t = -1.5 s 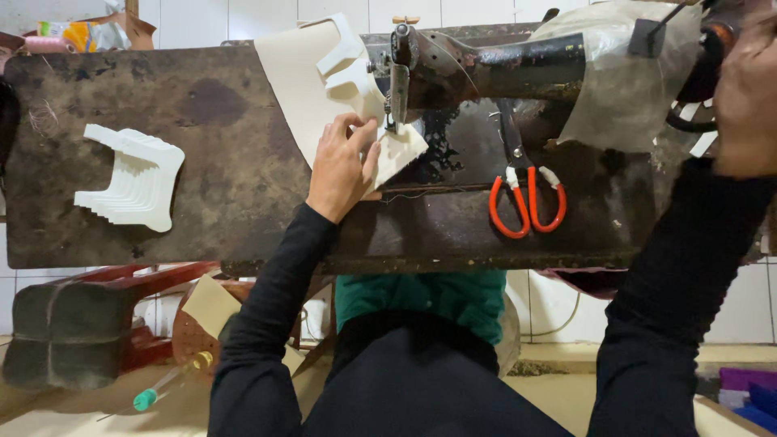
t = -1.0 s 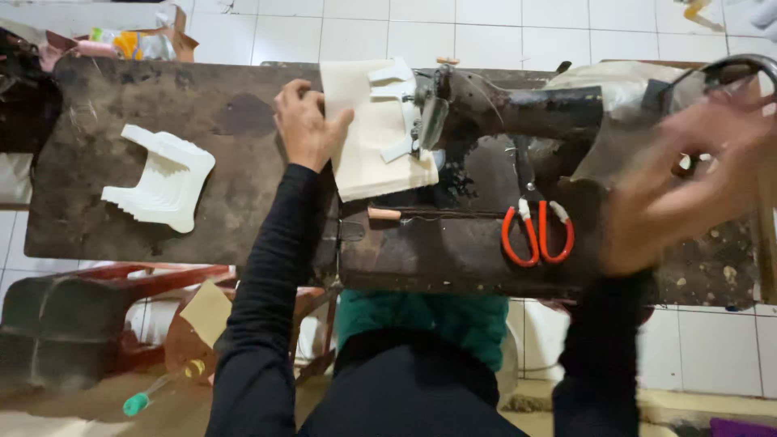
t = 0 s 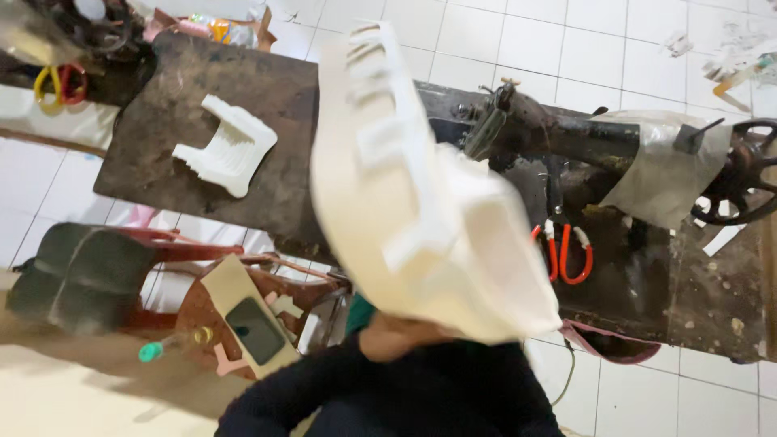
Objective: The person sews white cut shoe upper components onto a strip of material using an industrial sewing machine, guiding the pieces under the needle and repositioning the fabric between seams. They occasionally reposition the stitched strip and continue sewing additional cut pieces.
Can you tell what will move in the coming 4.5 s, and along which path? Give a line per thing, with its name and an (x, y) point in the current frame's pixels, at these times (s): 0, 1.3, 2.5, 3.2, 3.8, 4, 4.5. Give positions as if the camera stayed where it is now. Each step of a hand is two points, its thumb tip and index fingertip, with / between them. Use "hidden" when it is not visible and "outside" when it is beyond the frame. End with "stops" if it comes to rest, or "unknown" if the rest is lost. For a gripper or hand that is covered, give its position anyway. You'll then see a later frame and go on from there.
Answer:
long cream material strip: (419, 218) (492, 364) (495, 288) (482, 306) (475, 279) (480, 283) (496, 306)
black sewing machine handwheel: (741, 174) (741, 174) (741, 174) outside outside stops
left hand: (440, 323)/(445, 302) (409, 287)/(416, 285) (484, 250)/(477, 223) (463, 245)/(461, 228) (467, 151)/(468, 134) (469, 156)/(472, 140) (462, 192)/(467, 177)
right hand: (455, 271)/(453, 255) (478, 356)/(462, 330) (585, 196)/(580, 189) outside (479, 332)/(494, 336) (481, 334)/(488, 345) (540, 262)/(550, 250)

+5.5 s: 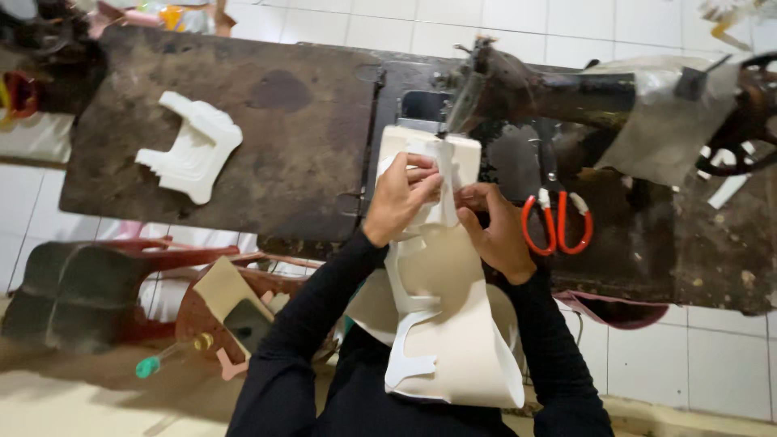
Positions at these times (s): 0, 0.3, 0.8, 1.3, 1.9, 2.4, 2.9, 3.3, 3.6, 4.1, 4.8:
long cream material strip: (443, 285) (459, 277) (443, 274) (447, 272) (449, 271) (453, 271) (454, 272) (454, 276) (445, 291) (440, 288) (438, 287)
white U-shaped shoe piece: (442, 180) (455, 175) (472, 186) (457, 193) (467, 190) (475, 193) (480, 194) (479, 199) (495, 204) (471, 182) (473, 184)
left hand: (437, 179)/(430, 166) (429, 179)/(425, 160) (421, 140)/(425, 113) (439, 172)/(438, 154) (443, 170)/(449, 160) (445, 176)/(450, 164) (442, 178)/(452, 155) (443, 182)/(443, 154) (436, 224)/(430, 180) (424, 191)/(434, 167) (431, 183)/(442, 156)
right hand: (454, 209)/(463, 192) (457, 216)/(472, 184) (492, 214)/(485, 207) (454, 234)/(465, 214) (464, 230)/(485, 206) (471, 232)/(489, 210) (472, 234)/(489, 211) (472, 242)/(484, 214) (514, 228)/(510, 217) (470, 218)/(481, 200) (464, 224)/(476, 199)

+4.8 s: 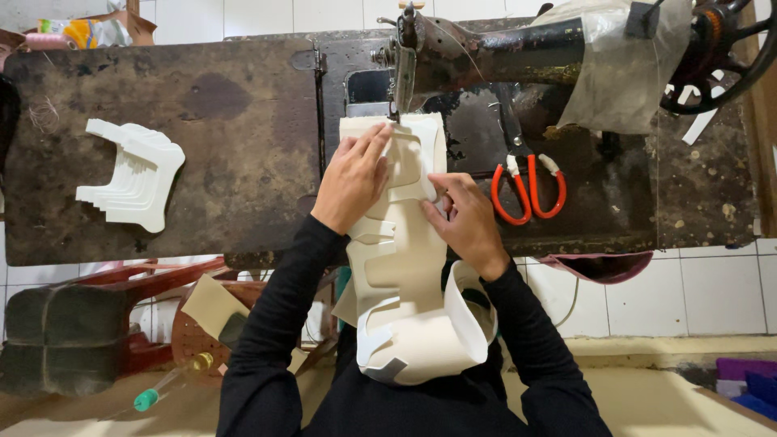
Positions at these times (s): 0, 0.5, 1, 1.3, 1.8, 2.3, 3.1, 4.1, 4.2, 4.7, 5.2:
long cream material strip: (408, 273) (405, 267) (401, 263) (402, 264) (406, 269) (407, 272) (407, 271) (386, 251) (386, 249) (377, 252) (373, 250)
white U-shaped shoe piece: (426, 160) (423, 164) (414, 161) (415, 157) (421, 160) (423, 162) (425, 161) (410, 130) (408, 128) (404, 131) (402, 130)
black sewing machine handwheel: (716, 46) (716, 46) (716, 46) (716, 46) (716, 46) (716, 46) (716, 46) (723, 28) (722, 29) (716, 35) (722, 27)
left hand: (383, 166)/(389, 135) (385, 172)/(390, 145) (379, 165)/(380, 137) (379, 162)/(383, 130) (384, 165)/(387, 126) (383, 163)/(391, 129) (389, 165)/(397, 136) (429, 150)/(411, 116) (425, 149)/(406, 115) (416, 151)/(402, 123) (413, 152)/(404, 123)
right hand: (425, 204)/(433, 175) (438, 128)/(445, 107) (421, 135)/(434, 111) (404, 196)/(424, 144) (411, 197)/(432, 149) (418, 205)/(434, 151) (419, 202)/(435, 151) outside outside outside/(723, 1) (761, 12)/(750, 9)

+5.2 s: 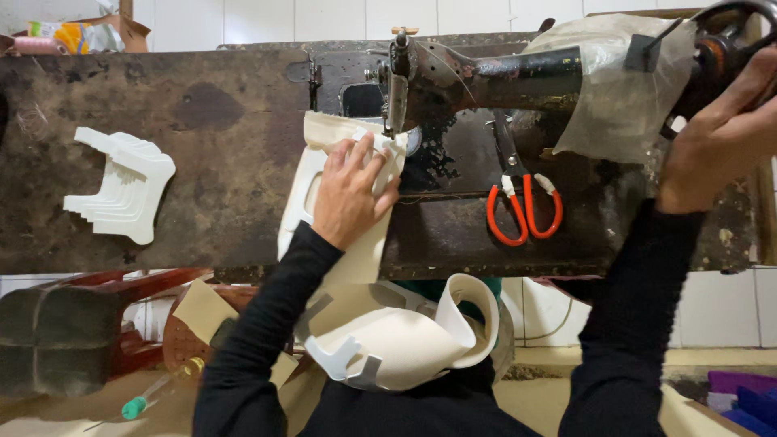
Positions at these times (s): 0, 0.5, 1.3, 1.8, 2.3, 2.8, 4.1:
long cream material strip: (352, 285) (286, 270) (292, 260) (293, 267) (336, 268) (356, 278) (390, 268)
white U-shaped shoe piece: (385, 161) (356, 141) (362, 135) (365, 141) (373, 160) (383, 174) (394, 174)
black sewing machine handwheel: (719, 70) (698, 82) stops
left hand: (396, 184)/(387, 155) (348, 168)/(365, 143) (355, 160)/(368, 140) (363, 166)/(371, 140) (386, 187)/(381, 150) (392, 197)/(383, 155) (393, 204)/(395, 176)
right hand: (758, 64)/(748, 57) (407, 68)/(405, 49) (421, 92)/(420, 38) (426, 109)/(427, 90) (425, 124)/(431, 120) (373, 309)/(378, 315) (409, 163)/(401, 144)

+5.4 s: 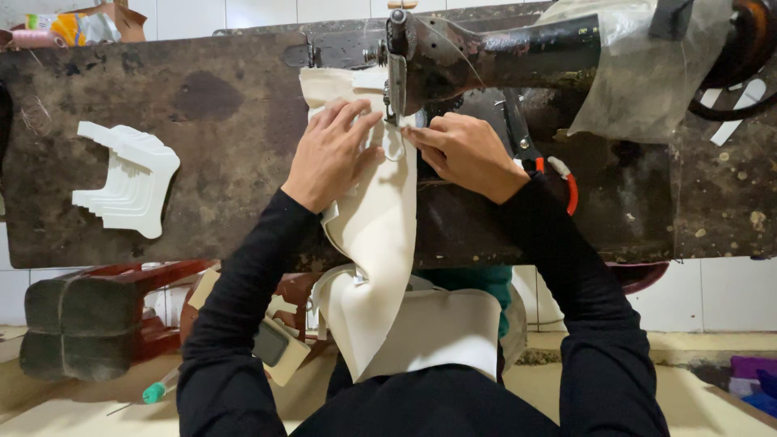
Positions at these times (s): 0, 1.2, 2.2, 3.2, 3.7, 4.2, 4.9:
long cream material strip: (376, 243) (363, 225) (393, 239) (387, 231) (369, 234) (351, 245) (392, 252)
white U-shaped shoe piece: (388, 124) (378, 89) (374, 108) (377, 82) (396, 77) stops
black sewing machine handwheel: (741, 51) (741, 51) (741, 51) (749, 36) outside stops
left hand: (380, 154)/(376, 115) (372, 122)/(384, 110) (384, 145)/(371, 119) (370, 133)/(372, 103) (349, 107)/(340, 79) (326, 247)/(294, 185) (260, 221)/(223, 199)
right hand: (423, 149)/(404, 130) (428, 99)/(428, 109) (425, 95)/(423, 96) outside (710, 106)/(733, 107) (406, 34)/outside (425, 261)/(431, 229)

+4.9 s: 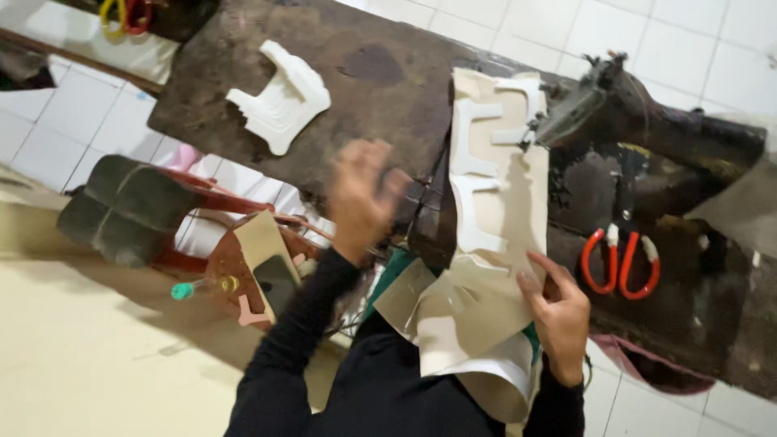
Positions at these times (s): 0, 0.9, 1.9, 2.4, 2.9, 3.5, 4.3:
long cream material strip: (486, 255) (486, 264) (500, 253) (502, 262) (482, 243) (485, 243) (446, 175)
white U-shaped shoe piece: hidden (534, 218) (548, 198) (553, 203) (537, 180) (539, 180) (521, 149)
left hand: (396, 177)/(377, 145) (524, 204)/(528, 187) (530, 172)/(546, 164) (558, 197)/(555, 171) (541, 183)/(547, 161) (545, 182)/(550, 161) (514, 160)/(525, 151)
right hand: (516, 273)/(530, 250) (503, 279)/(516, 259) (530, 237)/(557, 208) (529, 234)/(556, 210) outside outside (609, 88)/(612, 64)

